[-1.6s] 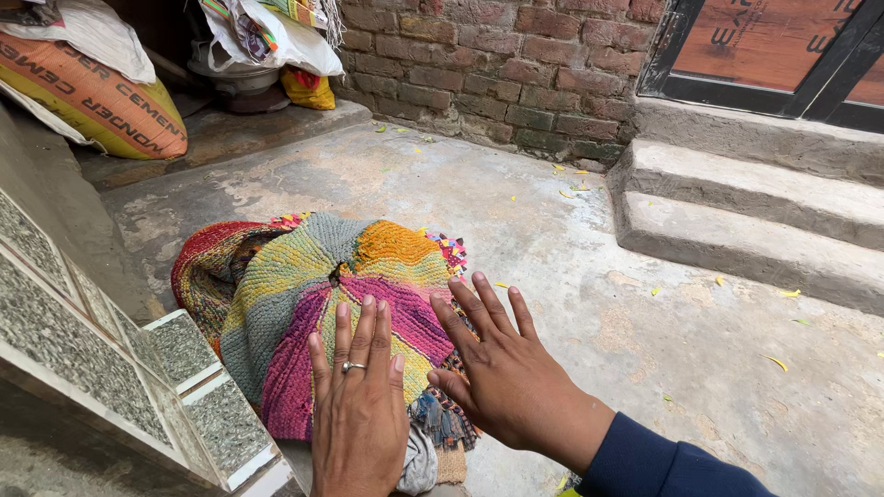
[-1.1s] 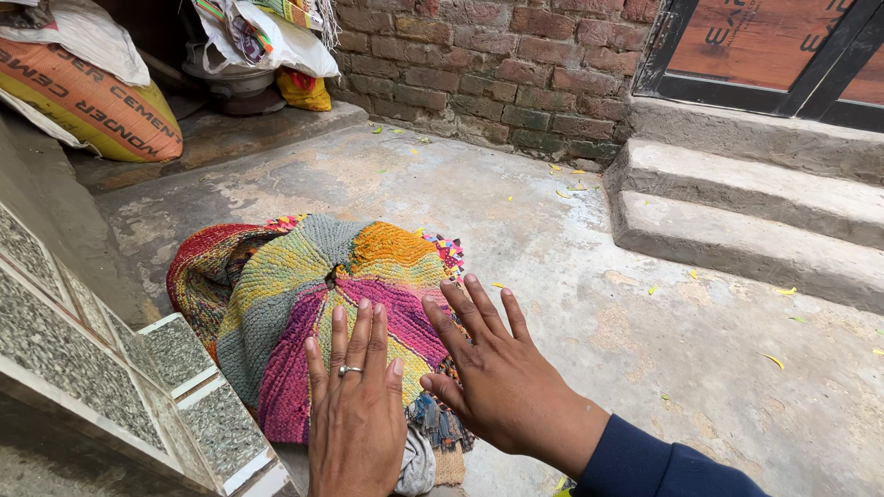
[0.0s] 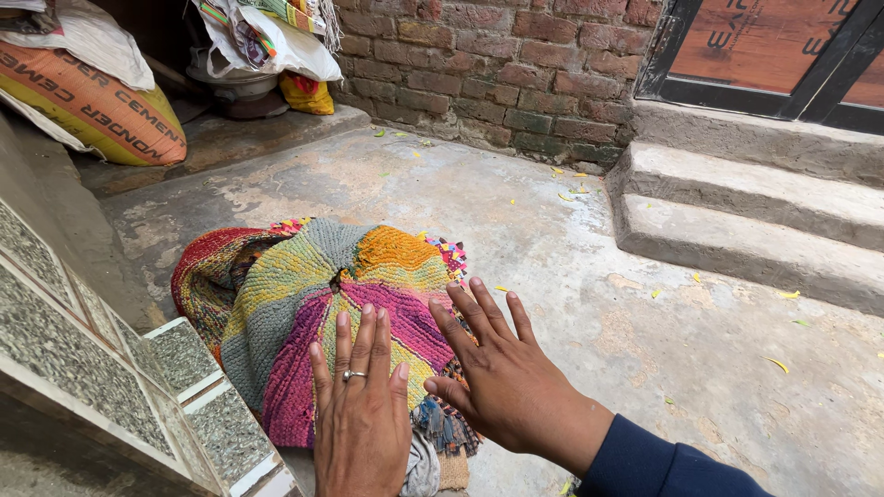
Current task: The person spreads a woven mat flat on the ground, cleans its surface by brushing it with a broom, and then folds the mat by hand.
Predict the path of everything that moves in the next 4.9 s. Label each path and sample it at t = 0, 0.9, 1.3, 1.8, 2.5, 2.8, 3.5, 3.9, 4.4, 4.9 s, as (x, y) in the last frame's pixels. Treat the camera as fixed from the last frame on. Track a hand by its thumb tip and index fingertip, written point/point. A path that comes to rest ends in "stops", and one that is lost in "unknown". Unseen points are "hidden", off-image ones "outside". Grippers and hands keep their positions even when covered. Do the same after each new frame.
round multicolored woven mat: (338, 287) (338, 287) (338, 287) (338, 287) (367, 307) (400, 310) (532, 403) (620, 359) (631, 308) (553, 407)
left hand: (403, 368)/(376, 312) (424, 419)/(398, 364) (414, 402)/(384, 354) (408, 395)/(376, 349) (403, 385)/(370, 341) (392, 389)/(384, 359) (405, 399)/(396, 336) (633, 258)/(640, 217) (619, 374)/(639, 325) (565, 465)/(554, 438)
right hand: (428, 382)/(439, 301) (418, 387)/(424, 328) (437, 372)/(463, 354) (434, 351)/(427, 365) (451, 263)/(445, 266) (516, 246)/(504, 250) (812, 273)/(804, 276) (838, 228)/(823, 226) (865, 337)/(849, 316) (743, 494)/(738, 487)

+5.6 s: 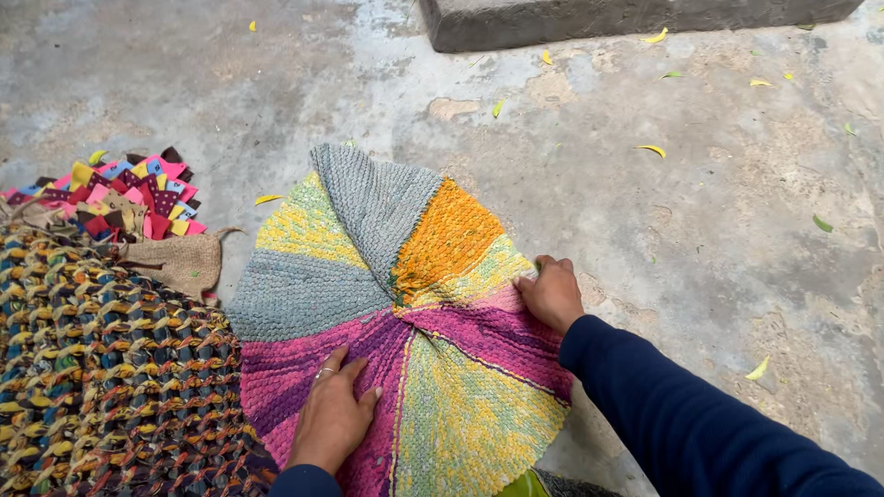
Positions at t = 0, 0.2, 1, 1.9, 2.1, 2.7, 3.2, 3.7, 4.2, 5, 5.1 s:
round multicolored woven mat: (398, 318) (399, 322) (480, 285) stops
left hand: (376, 391)/(360, 355) (378, 384)/(362, 354) (539, 421)/(512, 375) unknown
right hand: (518, 277)/(538, 255) (501, 275)/(518, 275) (729, 367)/(715, 358) unknown

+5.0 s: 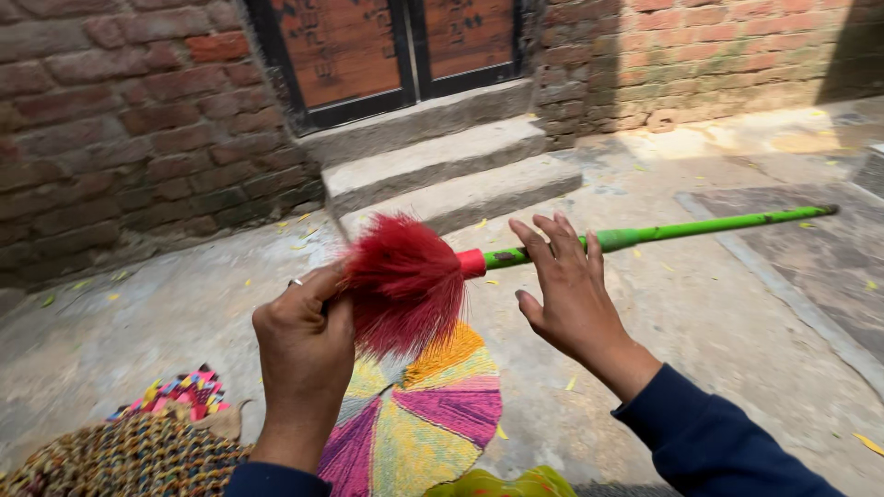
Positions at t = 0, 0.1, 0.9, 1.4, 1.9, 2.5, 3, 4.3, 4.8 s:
green-handled broom with pink bristles: (472, 264) (417, 281) (303, 379) (394, 358) (481, 347) (467, 335) (454, 329) (474, 307) (360, 354)
left hand: (342, 288)/(354, 256) (302, 317)/(315, 289) (302, 454)/(282, 427) outside/(352, 485) outside/(370, 493) outside/(389, 490) outside/(398, 491) outside outside
right hand: (519, 293)/(512, 228) (471, 290)/(458, 254) (380, 442)/(370, 417) (469, 390)/(460, 369) (538, 379)/(533, 360) (518, 378)/(518, 362) (511, 362)/(503, 346) (520, 345)/(518, 335) (447, 388)/(442, 382)

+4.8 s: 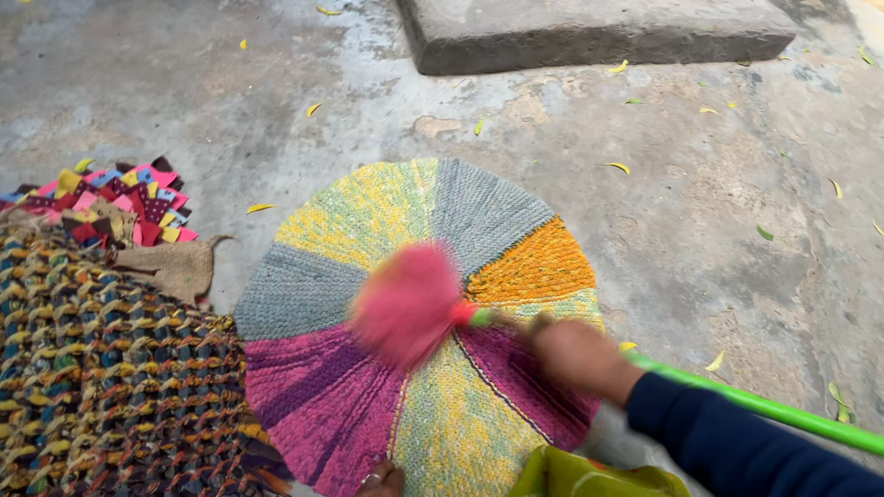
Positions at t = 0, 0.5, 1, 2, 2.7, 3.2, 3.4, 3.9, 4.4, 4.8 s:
green-handled broom with pink bristles: (456, 313) (384, 376) (462, 232) (497, 219) (640, 261) (611, 330) (630, 324) (666, 327) (601, 364) (543, 362)
left hand: (405, 488)/(404, 477) (416, 496)/(413, 484) (396, 477)/(390, 467) (411, 484)/(409, 473) (419, 475)/(424, 459) (425, 454)/(415, 421) (427, 461)/(417, 428) (423, 459)/(422, 435) (416, 431)/(410, 416) (452, 486)/(442, 466)
right hand: (547, 354)/(535, 338) (488, 365)/(424, 349) (527, 277)/(493, 237) (539, 258)/(521, 228) (670, 322)/(655, 276) (667, 388)/(643, 341) (674, 392)/(663, 339) (703, 389)/(684, 349) (662, 435)/(628, 377) (623, 426)/(587, 374)

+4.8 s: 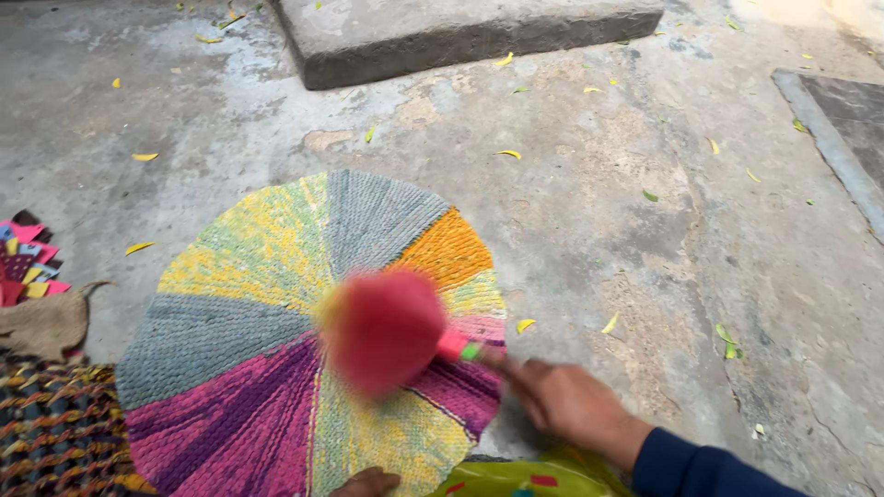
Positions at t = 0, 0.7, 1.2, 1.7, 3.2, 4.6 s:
green-handled broom with pink bristles: (445, 344) (500, 352) (524, 335) (563, 278) (515, 435) (431, 430)
left hand: (397, 484)/(388, 466) outside/(399, 469) outside/(392, 469) outside/(391, 474) outside/(394, 476) outside/(334, 437)
right hand: (525, 394)/(487, 349) (563, 390)/(540, 348) (582, 377)/(561, 331) (610, 329)/(601, 292) (613, 496)/(575, 422) (504, 446)/(469, 412)

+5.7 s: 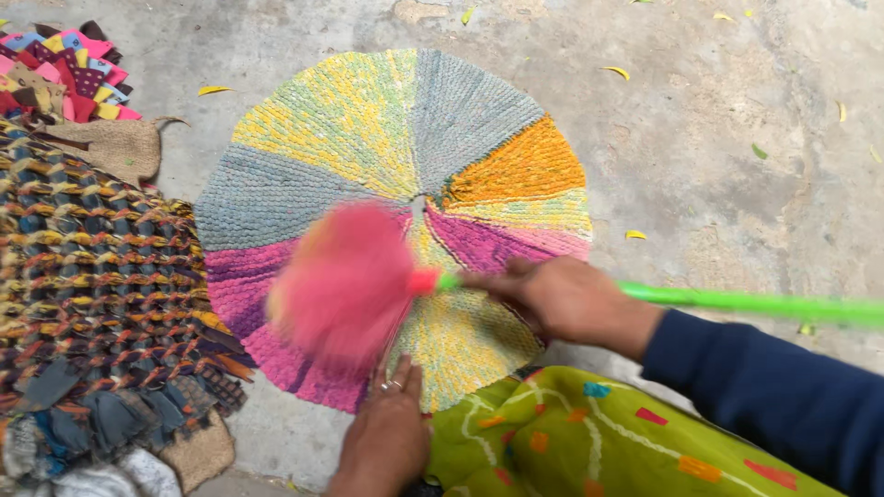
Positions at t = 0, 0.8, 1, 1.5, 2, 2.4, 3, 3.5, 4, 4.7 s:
round multicolored woven mat: (407, 214) (407, 214) (407, 214) (407, 214) (407, 214) (407, 214) (407, 214) (407, 214) (407, 214) (419, 192)
green-handled broom with pink bristles: (418, 282) (379, 254) (506, 140) (385, 167) (400, 189) (563, 156) (575, 251) (685, 233) (693, 251) (747, 234)
left hand: (424, 422)/(413, 359) (366, 368)/(364, 362) (377, 372)/(380, 380) (399, 408)/(385, 335) (396, 419)/(389, 336) (399, 413)/(390, 338) (425, 357)/(400, 327) (555, 339)/(538, 295) (544, 302)/(534, 283) (527, 246)/(515, 235)
right hand: (528, 313)/(465, 276) (472, 268)/(426, 248) (542, 193)/(518, 161) (454, 191)/(425, 171) (493, 227)/(451, 185) (610, 213)/(600, 195) (651, 313)/(622, 263) (704, 290)/(711, 251) (710, 307)/(716, 291) (694, 322)/(726, 263)

